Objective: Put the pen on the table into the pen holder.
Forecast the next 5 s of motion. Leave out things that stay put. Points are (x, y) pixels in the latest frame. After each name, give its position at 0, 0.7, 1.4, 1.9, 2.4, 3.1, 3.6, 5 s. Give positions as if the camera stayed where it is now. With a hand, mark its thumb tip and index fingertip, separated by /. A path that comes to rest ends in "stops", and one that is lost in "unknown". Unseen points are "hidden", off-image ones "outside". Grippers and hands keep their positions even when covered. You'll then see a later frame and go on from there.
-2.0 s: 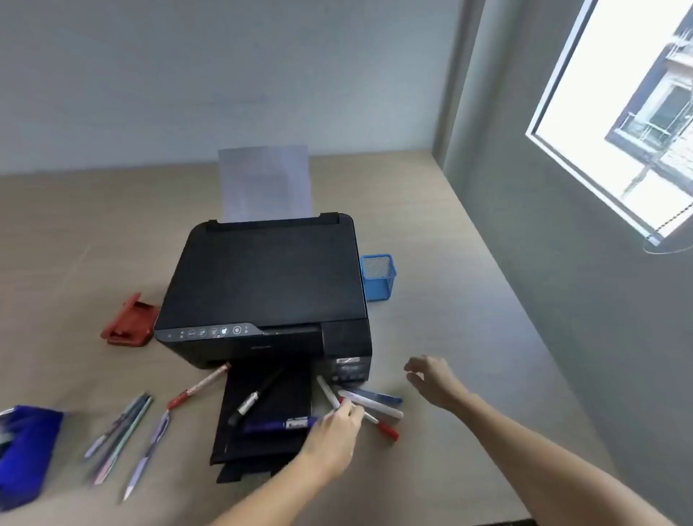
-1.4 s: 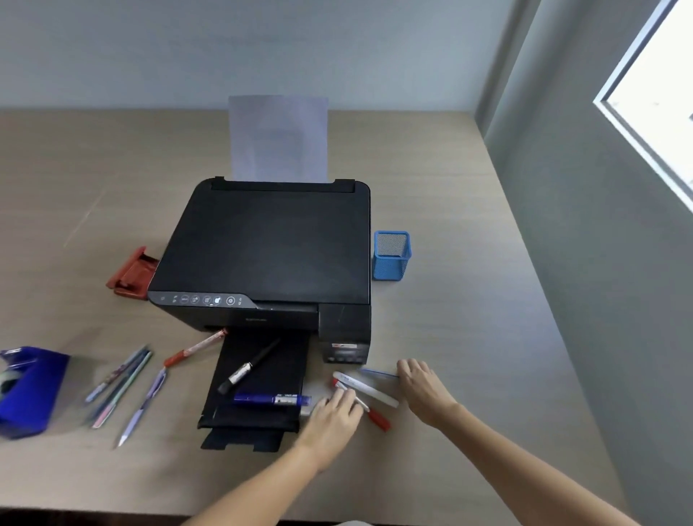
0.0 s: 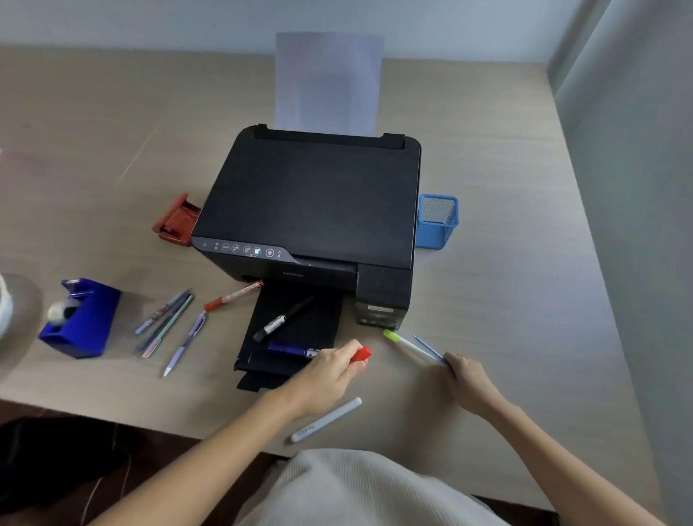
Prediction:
white marker with red cap: (349, 360) (359, 389) (435, 176) (439, 170) (437, 207) stops
white pen: (326, 420) (342, 382) (400, 273) (438, 202) (438, 202) hidden hidden hidden
white pen with lime cap: (415, 348) (463, 318) (443, 221) (440, 218) hidden hidden hidden hidden
thin blue pen: (433, 351) (493, 314) (453, 216) (446, 216) (452, 214) (452, 214) (452, 214) hidden
black marker: (281, 320) (281, 320) hidden hidden hidden (281, 320) (265, 280) hidden
blue marker: (297, 350) (297, 350) (297, 350) (297, 350) (297, 350) (303, 354) (446, 351) hidden
left hand: (367, 359)/(358, 366) (359, 387)/(366, 382) (435, 173)/(443, 165) (453, 145)/(457, 152) (442, 157)/(443, 150) (276, 329)/(268, 316) (250, 276)/(237, 296) (282, 194)/(285, 189)
right hand: (441, 364)/(450, 376) (490, 335)/(485, 345) (464, 220)/(469, 228) (472, 216)/(466, 219) (484, 196)/(484, 184) (318, 360)/(320, 341) (469, 369)/(469, 375) (413, 144)/(410, 129)

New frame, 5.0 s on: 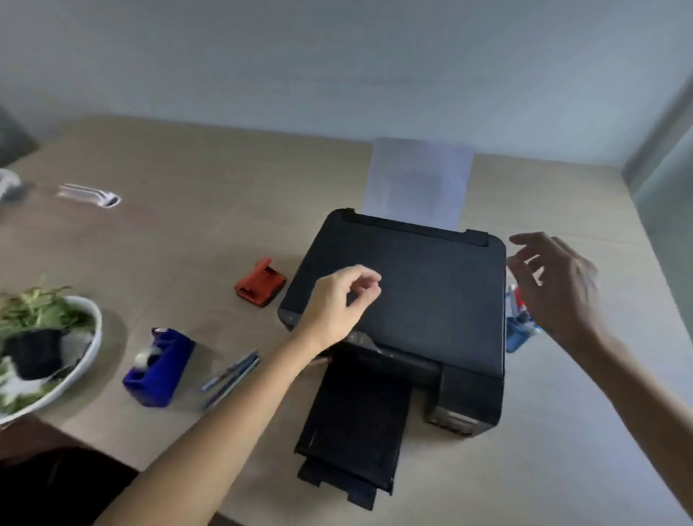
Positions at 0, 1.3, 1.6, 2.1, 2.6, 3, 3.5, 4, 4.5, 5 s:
marker with orange-red cap: hidden (268, 350) (236, 315) (498, 269) (572, 297) (538, 308) stops
bunch of lavender and green pens: hidden (236, 394) (220, 389) (325, 246) (531, 265) (519, 308) hidden hidden hidden hidden
patterned light blue pen: (226, 373) (226, 373) (226, 373) hidden hidden hidden hidden (225, 374) (227, 368) (223, 286)
dark blue pen: (231, 382) (231, 382) (231, 382) (231, 382) (231, 382) (231, 382) (231, 382) (231, 382) (227, 393) (271, 308)
left hand: (376, 290)/(378, 284) (218, 401)/(224, 386) (207, 399)/(208, 404) (341, 255)/(339, 252) (530, 271)/(545, 272) (521, 281)/(532, 280) (428, 226)/(433, 225) (205, 368)/(206, 360) (199, 379)/(194, 381) (191, 292)/(184, 291)
right hand: (514, 260)/(512, 245) (278, 358)/(273, 353) (231, 317)/(237, 323) (511, 258)/(537, 236) (600, 295)/(599, 286) (558, 311)/(544, 291) (491, 231)/(480, 225) (232, 330)/(226, 332) (247, 378)/(248, 371) (284, 303)/(287, 303)

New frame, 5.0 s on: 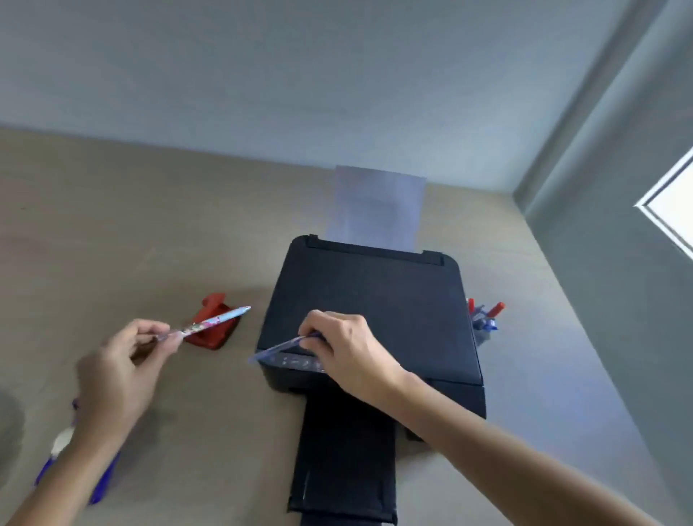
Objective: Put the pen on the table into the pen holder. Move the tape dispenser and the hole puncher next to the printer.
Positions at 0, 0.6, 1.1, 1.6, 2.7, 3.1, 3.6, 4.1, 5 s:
patterned light blue pen: (206, 324) (505, 303) (506, 311) hidden hidden hidden hidden hidden hidden
dark blue pen: (288, 345) (532, 323) (514, 315) (512, 319) hidden hidden hidden hidden hidden
blue tape dispenser: (78, 461) hidden hidden hidden (102, 431) (90, 427) (256, 309) (587, 436) (496, 384)
red hole puncher: (213, 323) (213, 323) (213, 323) (213, 323) (214, 318) (214, 315) (328, 215) (596, 289) (513, 353)
left hand: (176, 336)/(168, 336) (489, 287)/(490, 287) (485, 295)/(489, 301) (485, 292)/(493, 295) (104, 454)/(80, 452) (86, 435)/(73, 448) (254, 321)/(233, 335) (598, 446)/(570, 438) (522, 406)/(495, 389)
right hand: (306, 338)/(309, 338) (552, 317)/(546, 323) (523, 318)/(525, 319) (521, 309)/(528, 305) (203, 314)/(209, 312) (195, 310)/(207, 299) (333, 213)/(329, 207) (625, 288)/(619, 284) (536, 354)/(531, 351)

